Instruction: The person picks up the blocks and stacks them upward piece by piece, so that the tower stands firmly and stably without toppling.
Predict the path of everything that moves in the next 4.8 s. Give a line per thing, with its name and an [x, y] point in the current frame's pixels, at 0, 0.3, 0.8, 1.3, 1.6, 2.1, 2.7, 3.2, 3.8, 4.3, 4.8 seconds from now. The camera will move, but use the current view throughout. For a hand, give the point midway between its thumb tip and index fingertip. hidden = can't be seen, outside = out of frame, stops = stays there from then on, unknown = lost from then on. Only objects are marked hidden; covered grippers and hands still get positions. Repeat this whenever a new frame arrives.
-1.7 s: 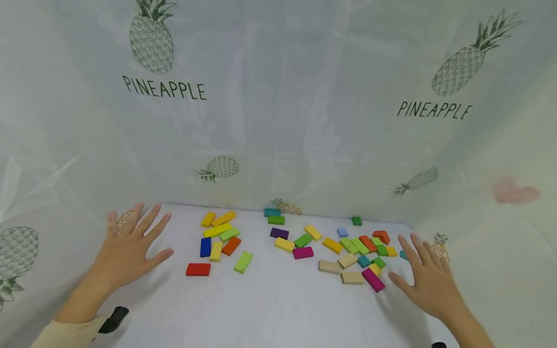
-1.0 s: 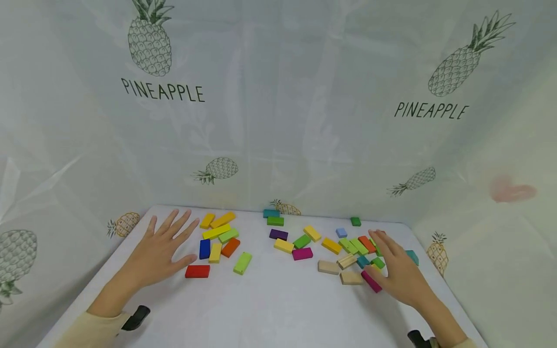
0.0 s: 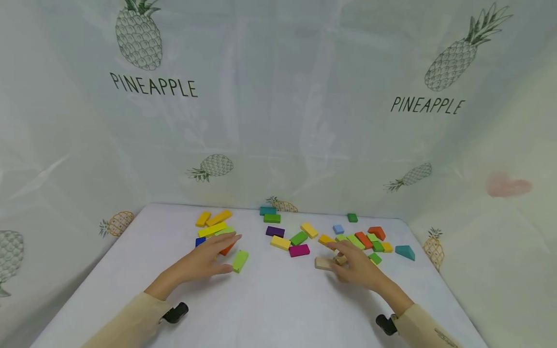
lime green block: [240, 261] [240, 261] [242, 265] [243, 267] [247, 270] [257, 278] stops
plain wooden block: [325, 263] [324, 263] [322, 265] [317, 269] [316, 271] [291, 277] [272, 279] stops
left hand: [236, 255] [244, 263] [244, 270] [246, 272] [250, 276] [260, 283] [262, 284] stops
right hand: [330, 259] [325, 265] [323, 268] [320, 275] [316, 276] [290, 282] [271, 284] [269, 283] [278, 274] [301, 253] [295, 263]

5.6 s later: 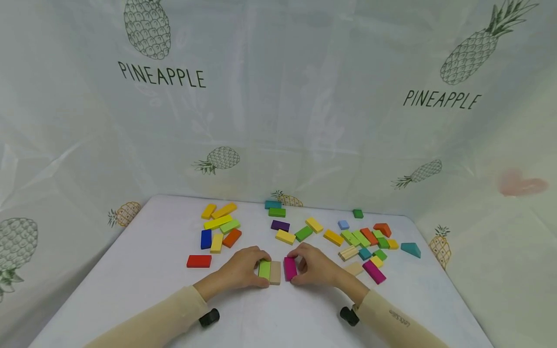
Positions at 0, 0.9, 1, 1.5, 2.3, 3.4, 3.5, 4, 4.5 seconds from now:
golden yellow block: [334, 238] [334, 238] [334, 238] [334, 238] [332, 237] [314, 259] [310, 264] [298, 272] [295, 273]
right hand: [290, 273] [283, 279] [283, 279] [288, 270] [330, 239] [313, 265] [308, 269] [295, 278] [291, 278]

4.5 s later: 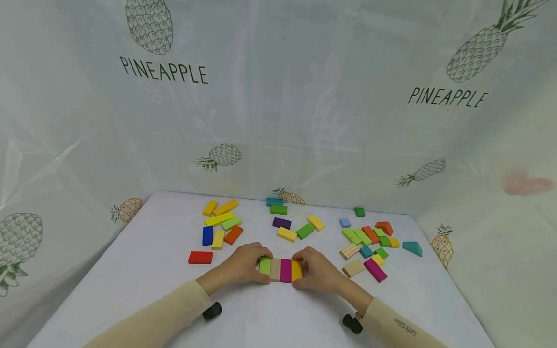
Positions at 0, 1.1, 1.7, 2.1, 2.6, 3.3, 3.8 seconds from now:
pale yellow block: [286, 234] [286, 234] [286, 234] [285, 235] [278, 246] [271, 252] [271, 252]
left hand: [273, 275] [274, 275] [272, 275] [269, 274] [268, 272] [266, 267] [266, 266]
right hand: [292, 276] [289, 276] [293, 240] [291, 240] [283, 249] [276, 254] [276, 255]

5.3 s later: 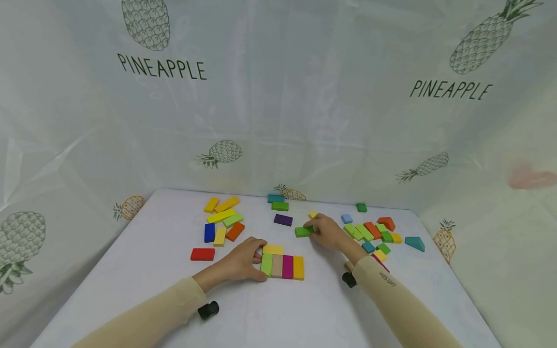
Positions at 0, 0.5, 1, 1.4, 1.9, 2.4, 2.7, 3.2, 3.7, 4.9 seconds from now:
green block: [304, 232] [299, 241] [294, 250] stops
magenta block: [379, 263] [379, 263] [379, 263] [379, 263] [379, 263] [379, 263] [379, 263] [379, 263] hidden [345, 271]
right hand: [309, 234] [303, 243] [299, 252] [294, 259] [290, 268] [292, 263] [291, 262] [292, 262] [329, 255] [351, 278]

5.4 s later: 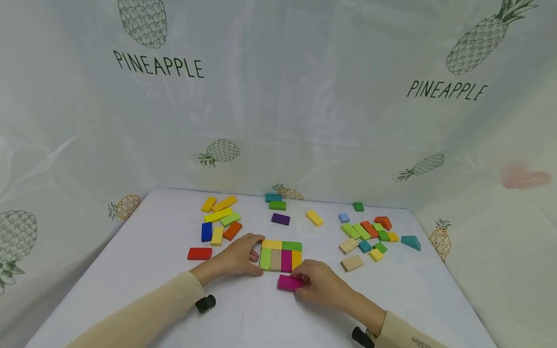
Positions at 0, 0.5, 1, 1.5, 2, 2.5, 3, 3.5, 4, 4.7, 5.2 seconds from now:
magenta block: [290, 283] [279, 282] [272, 277] stops
plain wooden block: [352, 263] [352, 263] [352, 263] [352, 263] [352, 263] [352, 263] [352, 263] [352, 263] [353, 265] [319, 284] [296, 285]
right hand: [294, 291] [284, 288] [277, 284] [274, 282] [274, 282] [274, 283] [277, 282] [347, 251] [359, 273] [325, 291] [300, 291]

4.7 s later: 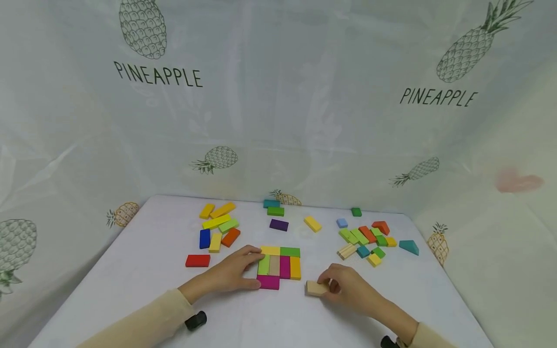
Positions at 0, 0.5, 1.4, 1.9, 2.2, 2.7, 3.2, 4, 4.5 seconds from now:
plain wooden block: [317, 288] [294, 289] [290, 283] stops
striped wooden block: [347, 251] [347, 251] [347, 251] [347, 251] [347, 251] [346, 250] [340, 251] [330, 250] [310, 258]
right hand: [322, 296] [298, 296] [295, 290] [294, 292] [313, 270] [351, 254] [344, 256] [333, 255] [308, 263]

